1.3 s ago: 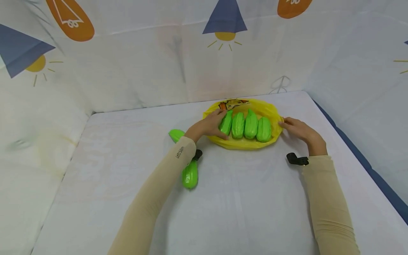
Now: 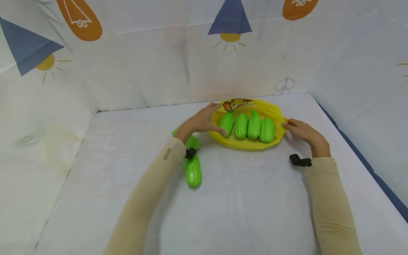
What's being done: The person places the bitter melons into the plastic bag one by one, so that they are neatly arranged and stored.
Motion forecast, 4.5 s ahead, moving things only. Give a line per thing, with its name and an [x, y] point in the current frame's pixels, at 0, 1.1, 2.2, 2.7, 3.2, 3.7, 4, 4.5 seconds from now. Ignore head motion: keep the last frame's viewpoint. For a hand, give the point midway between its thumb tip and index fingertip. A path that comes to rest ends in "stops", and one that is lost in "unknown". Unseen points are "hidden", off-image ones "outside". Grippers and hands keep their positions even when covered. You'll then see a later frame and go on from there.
green bitter melon: [189, 141] [189, 141] [189, 141] [189, 141] [189, 141] [183, 141] [182, 142] [182, 145]
left hand: [226, 117] [206, 116] [190, 133] [192, 146] [194, 156] [190, 162] [191, 167] [189, 173]

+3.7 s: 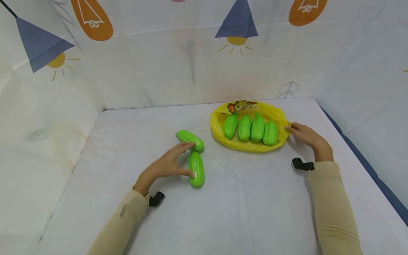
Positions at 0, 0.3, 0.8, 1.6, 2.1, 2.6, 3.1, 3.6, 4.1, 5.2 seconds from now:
green bitter melon: [196, 169] [196, 170] [194, 172] [187, 171] [181, 171] [182, 168] [191, 162] [201, 157] [216, 149] [228, 148]
left hand: [195, 161] [196, 167] [193, 172] [186, 172] [181, 172] [181, 170] [190, 164] [202, 159] [216, 149] [229, 148]

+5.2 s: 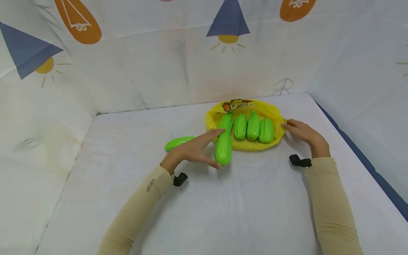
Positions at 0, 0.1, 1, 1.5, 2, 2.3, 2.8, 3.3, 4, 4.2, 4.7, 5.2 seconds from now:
green bitter melon: [224, 148] [224, 148] [223, 151] [221, 151] [225, 139] [226, 131] [226, 124] [233, 123] stops
left hand: [224, 148] [224, 148] [223, 150] [223, 150] [226, 139] [226, 130] [227, 123] [236, 121] [239, 124] [239, 123] [240, 124] [232, 123]

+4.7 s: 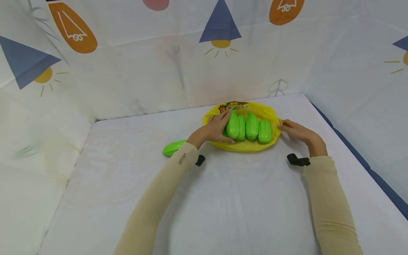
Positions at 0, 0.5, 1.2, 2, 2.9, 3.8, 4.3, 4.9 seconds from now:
green bitter melon: [177, 148] [177, 148] [177, 148] [177, 147] [165, 144] [161, 145] [169, 138] [180, 134]
left hand: [235, 125] [227, 125] [200, 131] [181, 146] [174, 146] [165, 144] [175, 138] [189, 134]

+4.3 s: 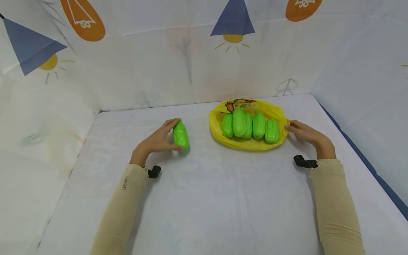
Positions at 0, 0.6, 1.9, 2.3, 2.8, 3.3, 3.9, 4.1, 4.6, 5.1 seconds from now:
green bitter melon: [181, 135] [194, 132] [225, 121] [239, 117] [258, 115] [258, 119] [258, 123] [257, 123] stops
left hand: [181, 133] [195, 130] [227, 119] [241, 115] [263, 111] unknown

